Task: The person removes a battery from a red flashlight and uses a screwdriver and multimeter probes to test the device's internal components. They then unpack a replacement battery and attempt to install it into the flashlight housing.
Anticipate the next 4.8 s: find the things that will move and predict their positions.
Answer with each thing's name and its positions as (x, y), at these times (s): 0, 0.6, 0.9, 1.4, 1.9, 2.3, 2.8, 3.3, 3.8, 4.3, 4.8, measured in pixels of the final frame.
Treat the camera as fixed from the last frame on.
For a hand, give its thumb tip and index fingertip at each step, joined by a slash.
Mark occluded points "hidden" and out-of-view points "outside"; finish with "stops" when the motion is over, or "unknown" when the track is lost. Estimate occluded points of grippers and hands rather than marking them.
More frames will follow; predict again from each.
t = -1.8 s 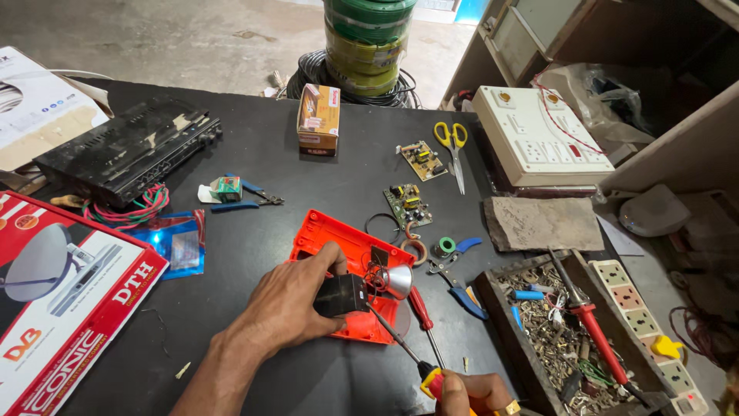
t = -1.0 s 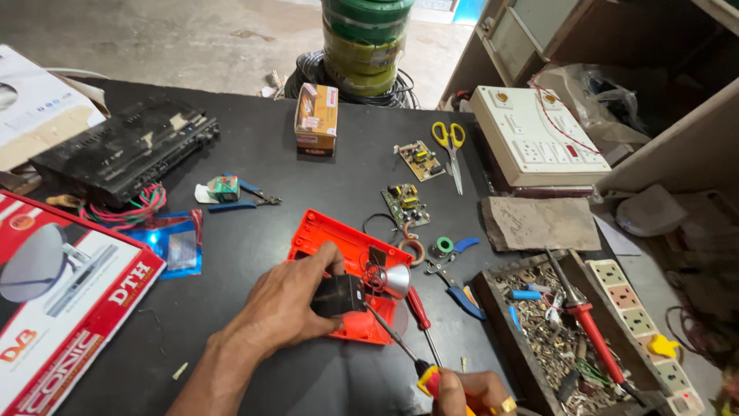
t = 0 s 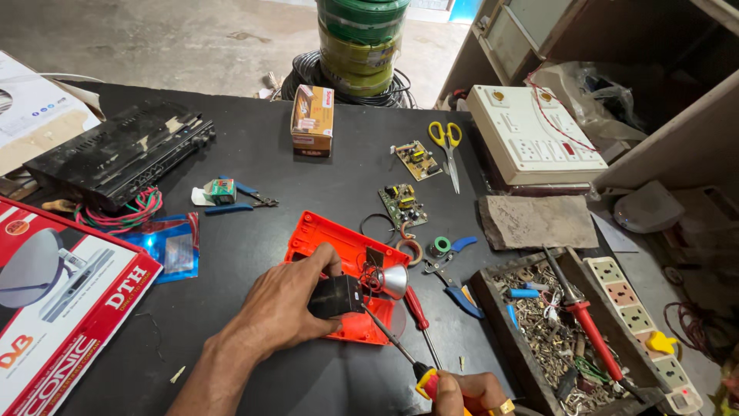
right hand: (450, 376)/(447, 386) (452, 374)/(449, 382) (450, 374)/(447, 383) (451, 374)/(449, 384) (448, 374)/(447, 385) (451, 371)/(451, 383) (453, 366)/(449, 380) (452, 363)/(452, 380) stops

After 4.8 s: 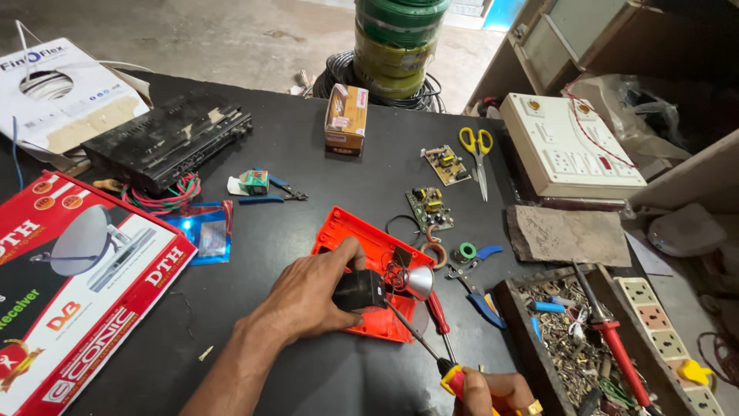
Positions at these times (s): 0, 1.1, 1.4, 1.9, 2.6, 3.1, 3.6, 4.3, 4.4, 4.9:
yellow and red soldering iron: (447, 369) (496, 361) (517, 362) (485, 361) (451, 365) (450, 365) (453, 361) (441, 359) (449, 362) (448, 366)
right hand: (473, 370)/(469, 383) (526, 354)/(525, 398) (530, 364)/(515, 355) (524, 372)/(516, 385) (483, 369)/(478, 380) (479, 367)/(475, 378) (484, 362)/(480, 375) (468, 365)/(463, 375) (479, 367)/(473, 376) (478, 370)/(474, 380)

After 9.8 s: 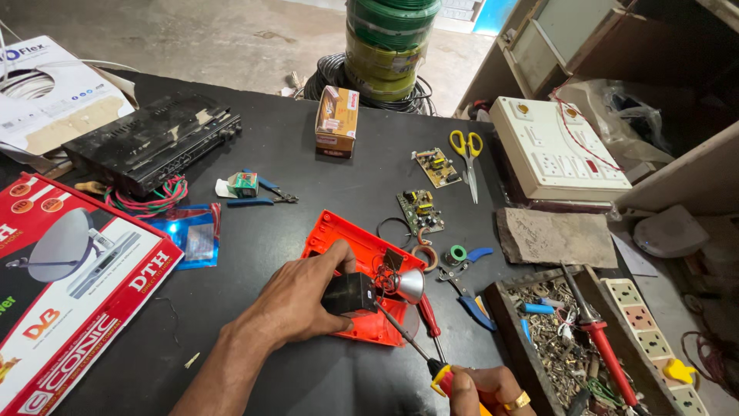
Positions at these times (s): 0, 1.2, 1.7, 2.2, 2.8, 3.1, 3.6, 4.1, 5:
yellow and red soldering iron: (436, 369) (433, 375) (442, 374) (438, 359) (426, 347) stops
right hand: (463, 374)/(462, 386) (458, 381)/(459, 389) (469, 379)/(475, 389) (463, 367)/(462, 373) (449, 352)/(446, 359) stops

